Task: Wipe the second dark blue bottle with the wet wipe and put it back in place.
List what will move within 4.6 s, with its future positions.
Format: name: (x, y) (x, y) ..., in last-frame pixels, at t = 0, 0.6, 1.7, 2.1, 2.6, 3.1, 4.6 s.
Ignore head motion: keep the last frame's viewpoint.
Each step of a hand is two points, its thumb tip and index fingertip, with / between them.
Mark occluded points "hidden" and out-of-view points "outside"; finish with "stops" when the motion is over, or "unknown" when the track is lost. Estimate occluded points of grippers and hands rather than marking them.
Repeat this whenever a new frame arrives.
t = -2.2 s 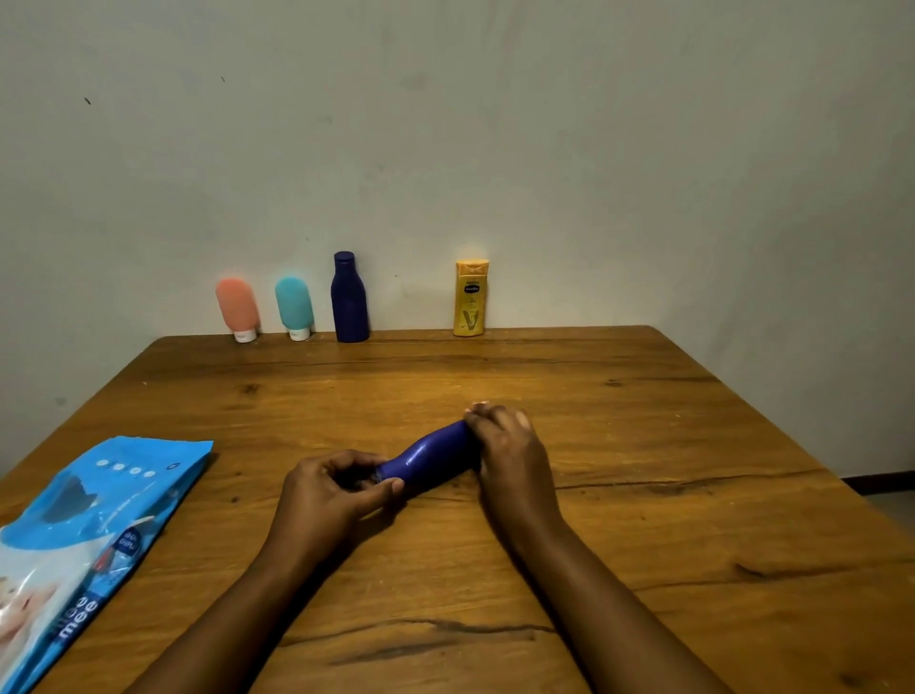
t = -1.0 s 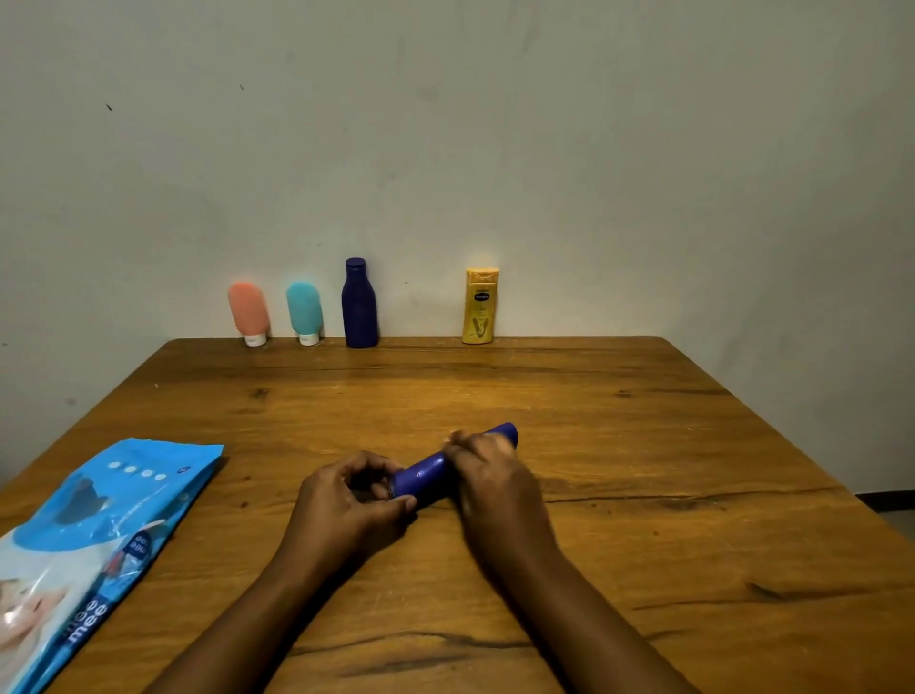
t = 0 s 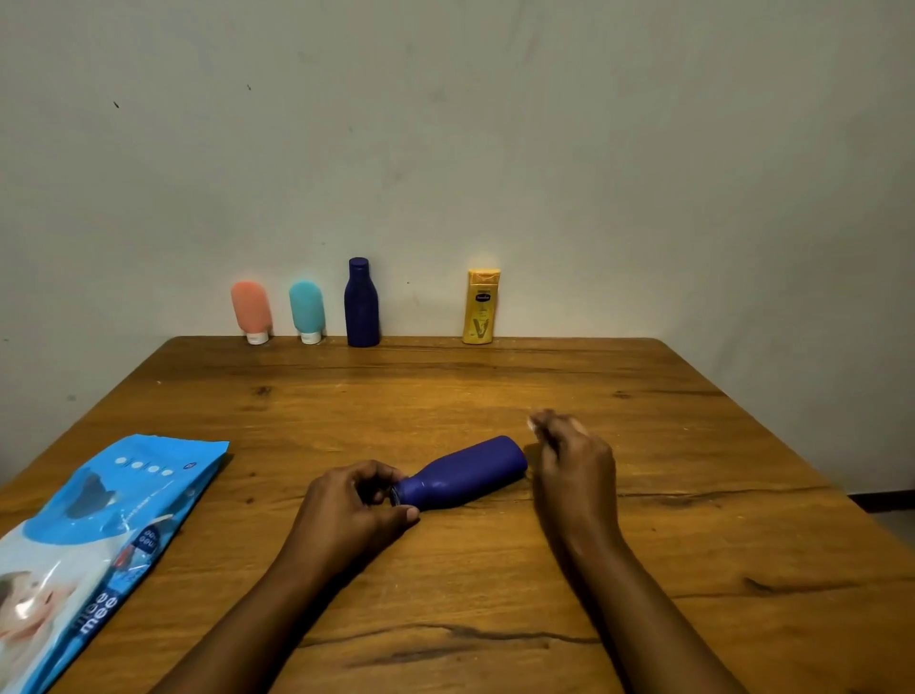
dark blue bottle: (462, 474) (463, 460) (436, 451) (464, 457) stops
white wet wipe: (532, 424) (419, 461) (517, 405) (465, 370) (473, 394) (459, 391) (464, 372)
left hand: (418, 516)/(411, 480) (416, 516)/(409, 477) (423, 415)/(403, 354) (464, 424)/(457, 383) (455, 447)/(463, 416) (454, 443)/(463, 413) (458, 442)/(470, 416)
right hand: (541, 441)/(531, 411) (423, 504)/(408, 469) (524, 426)/(521, 391) (483, 384)/(467, 352) (492, 416)/(465, 394) (487, 425)/(453, 397) (473, 366)/(450, 354)

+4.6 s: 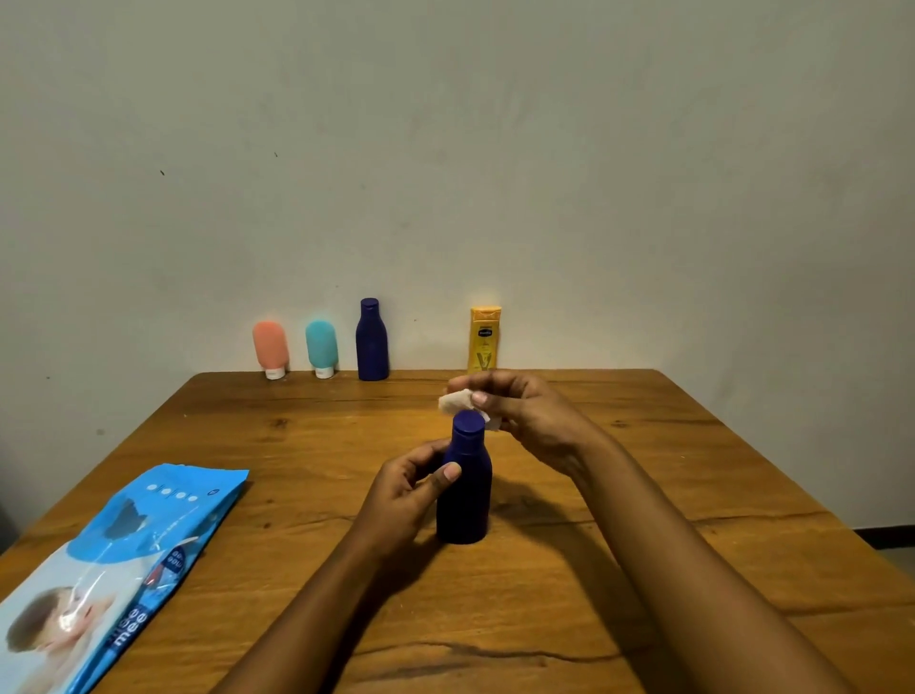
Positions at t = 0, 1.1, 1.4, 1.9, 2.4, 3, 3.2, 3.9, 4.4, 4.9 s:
dark blue bottle: (465, 482) (469, 481) (473, 492) (477, 484) (470, 483) (431, 480) (414, 497) (422, 504) (425, 531) (426, 517)
white wet wipe: (463, 403) (486, 416) (489, 417) (494, 419) (493, 415) (506, 457) (499, 473) (503, 479) (512, 475) (503, 471)
left hand: (459, 468)/(470, 444) (472, 473)/(464, 438) (481, 484)/(474, 449) (479, 480)/(468, 443) (471, 474)/(461, 440) (412, 453)/(392, 432) (397, 467)/(369, 456) (431, 531)/(445, 491) (440, 558)/(459, 499) (434, 547)/(452, 485)
right hand: (471, 397)/(450, 387) (498, 447)/(480, 417) (466, 463)/(433, 434) (497, 417)/(469, 409) (501, 415)/(477, 393) (512, 450)/(491, 436) (504, 464)/(487, 448) (504, 463)/(495, 451) (516, 459)/(508, 444) (509, 477)/(500, 446)

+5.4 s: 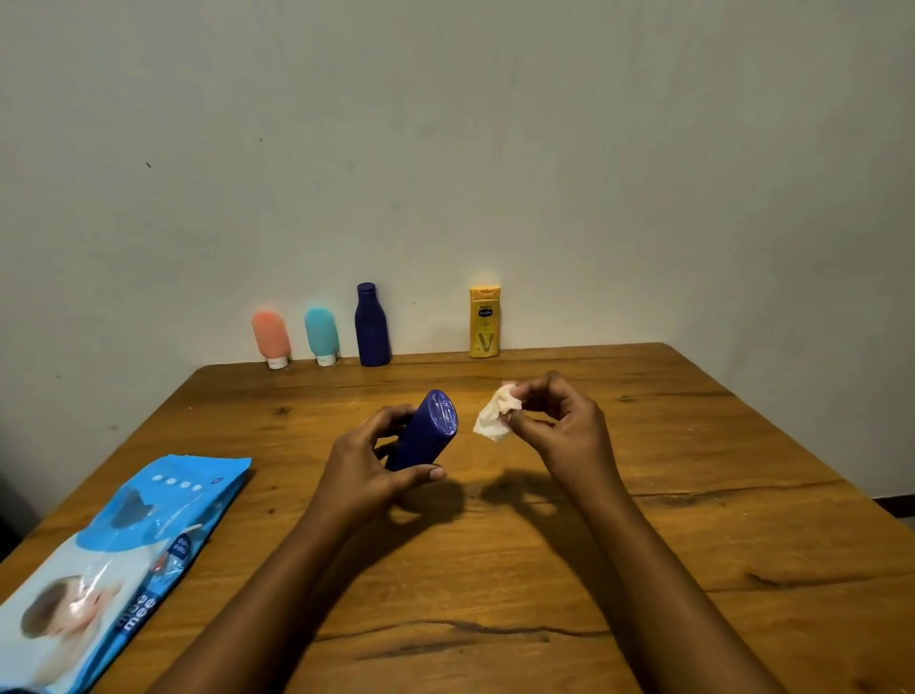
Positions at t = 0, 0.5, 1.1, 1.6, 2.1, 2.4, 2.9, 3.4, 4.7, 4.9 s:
dark blue bottle: (420, 441) (416, 443) (414, 443) (410, 446) (411, 447) (407, 444) (420, 443) (415, 448) (405, 490) (404, 485)
white wet wipe: (496, 414) (426, 399) (419, 406) (403, 392) (398, 388) (427, 434) (444, 411) (402, 396) (491, 433) (495, 444)
left hand: (443, 472)/(420, 405) (434, 473)/(412, 405) (435, 473)/(412, 408) (431, 469)/(405, 408) (432, 473)/(411, 408) (424, 467)/(405, 410) (437, 478)/(417, 412) (436, 476)/(412, 410) (372, 501)/(430, 454) (364, 438)/(353, 429)
right hand: (505, 412)/(509, 395) (441, 414)/(424, 397) (432, 412)/(416, 394) (418, 390)/(400, 372) (413, 382)/(399, 358) (436, 421)/(419, 401) (453, 408)/(442, 382) (417, 393)/(400, 365) (496, 422)/(485, 404) (498, 433)/(488, 416)

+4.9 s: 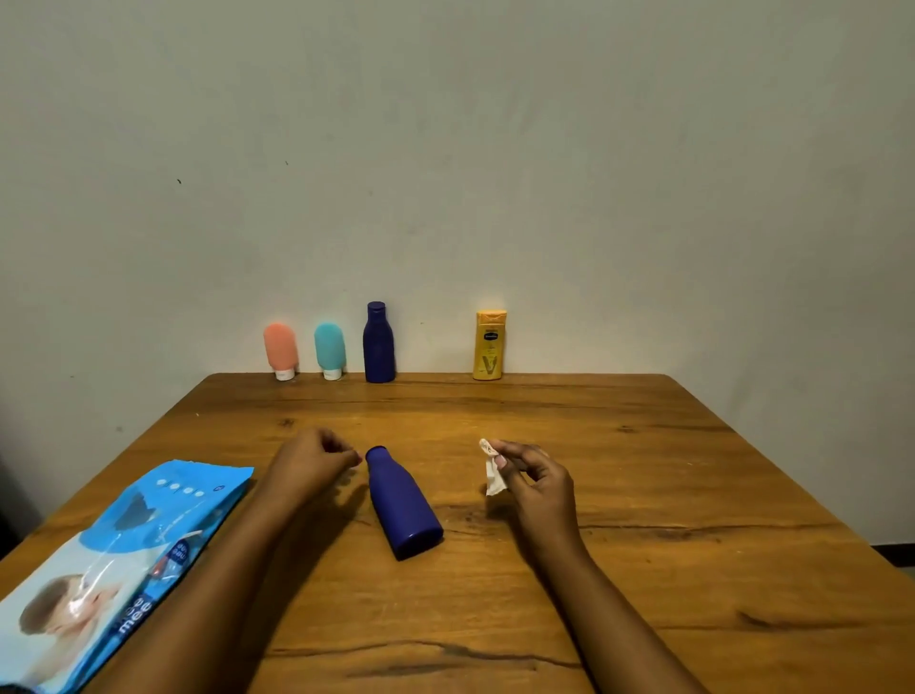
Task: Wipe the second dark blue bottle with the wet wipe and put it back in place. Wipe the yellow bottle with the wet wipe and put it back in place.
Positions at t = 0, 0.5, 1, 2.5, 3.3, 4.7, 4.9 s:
dark blue bottle: (402, 504) (394, 509) (430, 351) (439, 342) stops
white wet wipe: (493, 468) (498, 473) (509, 430) (502, 412) (512, 406) (517, 466) (473, 498)
yellow lotion bottle: (489, 345) (489, 345) (489, 345) (489, 345) (489, 345) (453, 482) (447, 510)
left hand: (365, 454)/(355, 445) (416, 477)/(386, 478) (429, 344)/(415, 327) (433, 340)/(427, 321) (471, 298)/(482, 267) (419, 509)/(401, 456) (420, 554)/(394, 498)
right hand: (497, 456)/(488, 439) (503, 464)/(498, 445) (511, 423)/(508, 407) (505, 404)/(502, 388) (512, 401)/(513, 385) (522, 460)/(519, 435) (478, 497)/(474, 471)

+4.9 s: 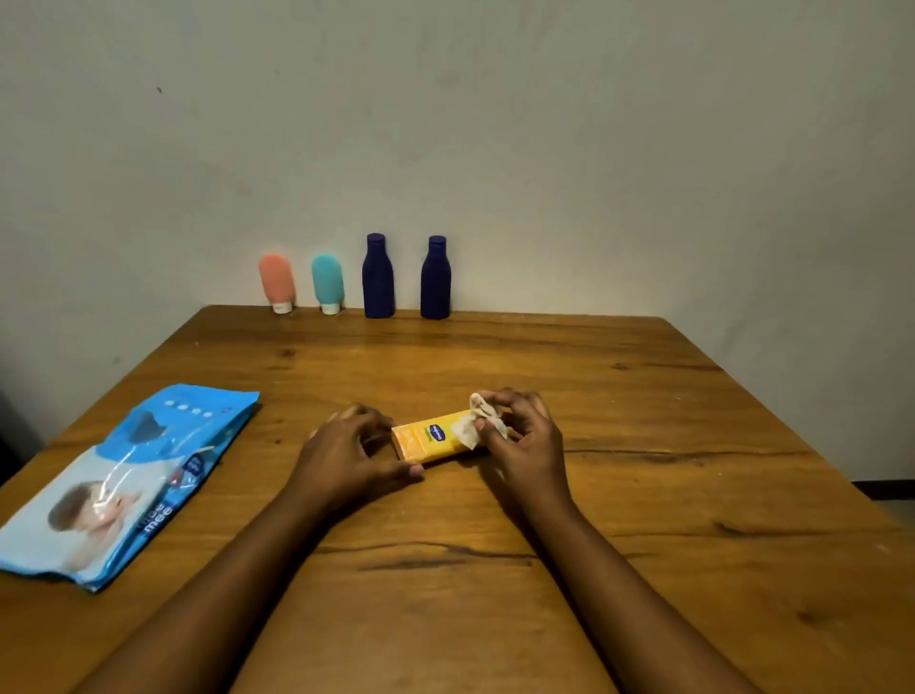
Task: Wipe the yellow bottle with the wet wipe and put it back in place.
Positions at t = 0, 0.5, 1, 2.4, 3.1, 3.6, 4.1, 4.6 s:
white wet wipe: (478, 419) (426, 443) (439, 437) hidden hidden (432, 436) (427, 434) (422, 432)
right hand: (481, 419)/(478, 394) (427, 454)/(425, 431) (441, 457)/(434, 442) (480, 431)/(467, 424) (428, 459)/(419, 444) (437, 448)/(426, 425) (467, 439)/(460, 425) (437, 437)/(421, 409)

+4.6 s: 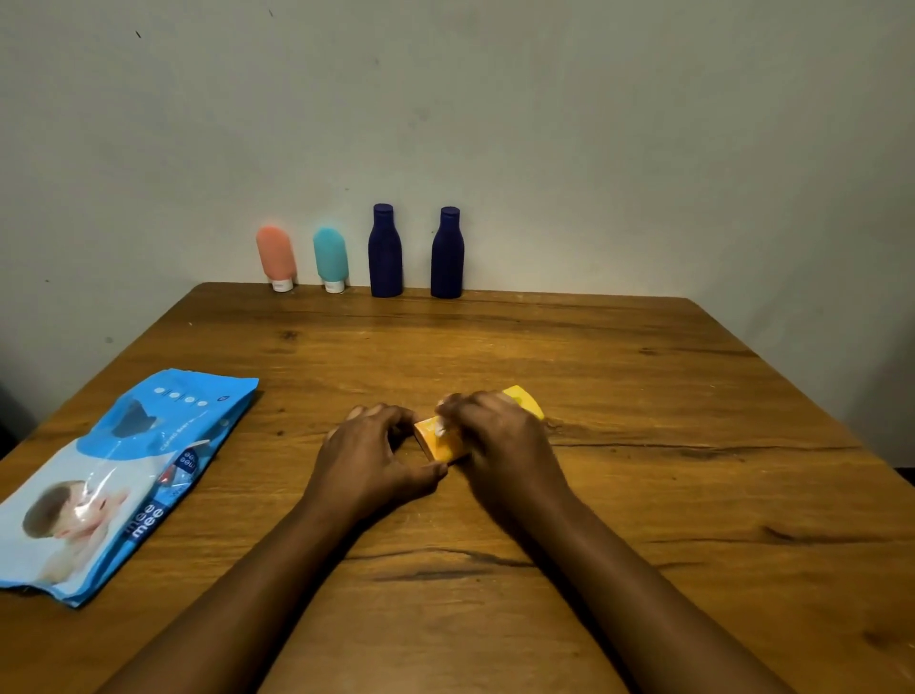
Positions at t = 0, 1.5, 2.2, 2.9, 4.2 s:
right hand: (456, 432)/(439, 400) (475, 417)/(463, 393) (485, 411)/(478, 389) (499, 405)/(490, 387) (513, 422)/(502, 408)

